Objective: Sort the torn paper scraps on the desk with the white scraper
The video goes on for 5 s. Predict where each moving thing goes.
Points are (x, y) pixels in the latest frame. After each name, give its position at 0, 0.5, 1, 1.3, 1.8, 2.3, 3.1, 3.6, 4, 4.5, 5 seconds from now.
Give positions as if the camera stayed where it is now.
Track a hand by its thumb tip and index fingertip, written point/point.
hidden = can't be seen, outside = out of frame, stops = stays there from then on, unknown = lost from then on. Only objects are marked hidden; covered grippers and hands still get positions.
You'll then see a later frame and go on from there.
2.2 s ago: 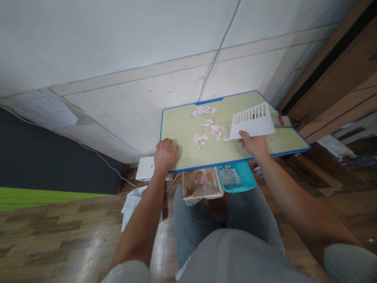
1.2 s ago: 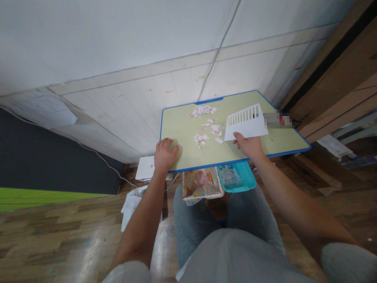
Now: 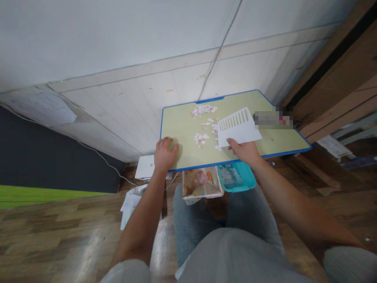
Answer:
white slotted plastic scraper: (238, 128) (235, 123) (237, 131) (222, 123) (232, 129) (233, 130) (235, 126) (236, 126) (217, 132) (230, 127) (246, 126)
right hand: (227, 139)/(231, 146) (225, 133)/(227, 139) (226, 142)/(229, 148) (213, 134)/(215, 142) (222, 140)/(225, 147) (223, 143)/(226, 147) (227, 137)/(228, 142) (227, 138)/(228, 143) (210, 144)/(210, 146) (221, 138)/(222, 140) (236, 137)/(238, 140)

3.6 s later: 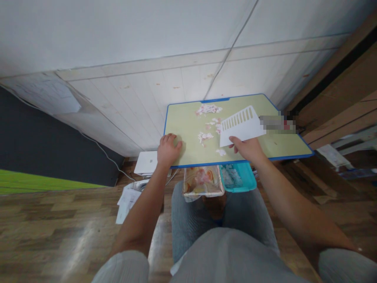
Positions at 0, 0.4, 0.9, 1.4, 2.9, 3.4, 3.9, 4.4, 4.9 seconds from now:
white slotted plastic scraper: (241, 127) (221, 132) (234, 128) (251, 128) (242, 145) (240, 146) (220, 153) (227, 150) (252, 138)
small clump of torn paper scraps: (221, 152) (221, 152) (221, 152) (221, 152) (221, 152) (216, 157) (210, 161) (207, 179) (207, 179)
left hand: (180, 142)/(178, 137) (180, 142)/(178, 137) (180, 142)/(177, 137) (180, 142)/(178, 137) (180, 142)/(177, 137) (180, 142)/(178, 137) (180, 141)/(178, 137) (180, 141)/(178, 137) (183, 149)/(185, 148)
right hand: (230, 138)/(231, 143) (213, 143)/(213, 145) (225, 138)/(225, 140) (240, 138)/(241, 141) (244, 153)/(243, 157) (241, 155)/(240, 156) (226, 159)/(222, 158) (231, 159)/(227, 158) (246, 147)/(246, 146)

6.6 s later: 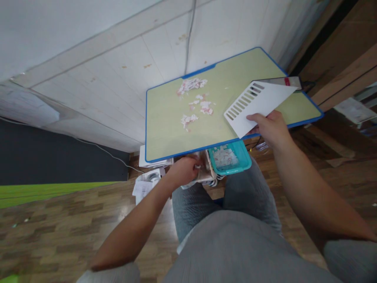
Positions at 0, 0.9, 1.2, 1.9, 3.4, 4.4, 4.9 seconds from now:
white slotted plastic scraper: (257, 105) (254, 107) (253, 106) (253, 107) (252, 105) (222, 112) (229, 110)
left hand: (197, 168)/(201, 169) (197, 164)/(196, 166) (206, 163)/(209, 163) (201, 166)/(200, 166) (175, 133)/(174, 128) (165, 119)/(161, 116) (165, 119)/(162, 117)
right hand: (246, 119)/(248, 113) (244, 118)/(245, 117) (244, 119)/(244, 118) (244, 119)/(244, 118) (245, 116)/(246, 113) (221, 124)/(220, 123) (227, 123)/(226, 121)

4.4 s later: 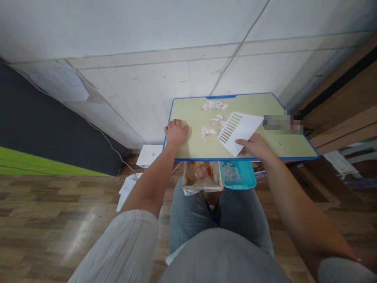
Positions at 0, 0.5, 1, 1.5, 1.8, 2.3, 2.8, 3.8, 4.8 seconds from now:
white slotted plastic scraper: (238, 132) (245, 132) (239, 137) (225, 144) (229, 141) (225, 143) (220, 145) (214, 143) (221, 131)
left hand: (186, 125)/(182, 122) (186, 125)/(183, 123) (186, 125)/(183, 122) (186, 125)/(182, 123) (186, 125)/(182, 123) (186, 125)/(182, 122) (185, 134)/(183, 128) (186, 139)/(184, 133) unknown
right hand: (235, 142)/(234, 141) (240, 142)/(240, 141) (234, 148)/(234, 149) (225, 154)/(222, 152) (227, 150)/(224, 150) (226, 152)/(224, 151) (221, 152)/(222, 152) (216, 151)/(218, 151) (240, 151)/(235, 147)

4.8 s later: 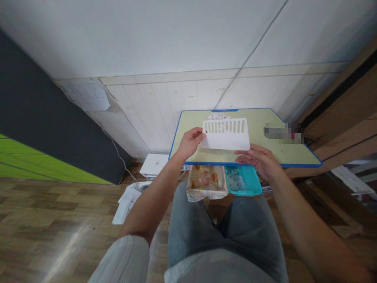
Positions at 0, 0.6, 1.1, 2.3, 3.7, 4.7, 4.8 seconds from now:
white slotted plastic scraper: (226, 134) (232, 113) (249, 120) hidden (244, 142) (250, 145) (252, 145)
right hand: (244, 152)/(239, 150) (236, 123)/(234, 124) (233, 127)/(233, 136) unknown

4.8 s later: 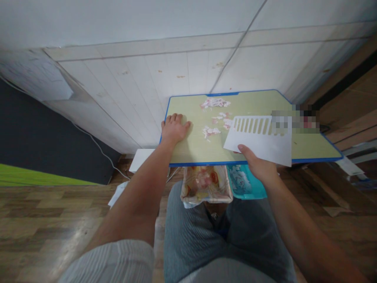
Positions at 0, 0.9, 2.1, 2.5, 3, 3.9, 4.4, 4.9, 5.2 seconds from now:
white slotted plastic scraper: (260, 138) (256, 142) (279, 142) (284, 147) (274, 147) (256, 148) (256, 149) (239, 166) (241, 164)
right hand: (239, 145)/(241, 140) (236, 153)/(239, 147) (252, 147)/(253, 144) (255, 149)/(258, 146) (249, 152)/(254, 147) (235, 156)/(239, 151) (234, 157)/(239, 150) (220, 169)/(221, 171) (222, 167)/(222, 166)

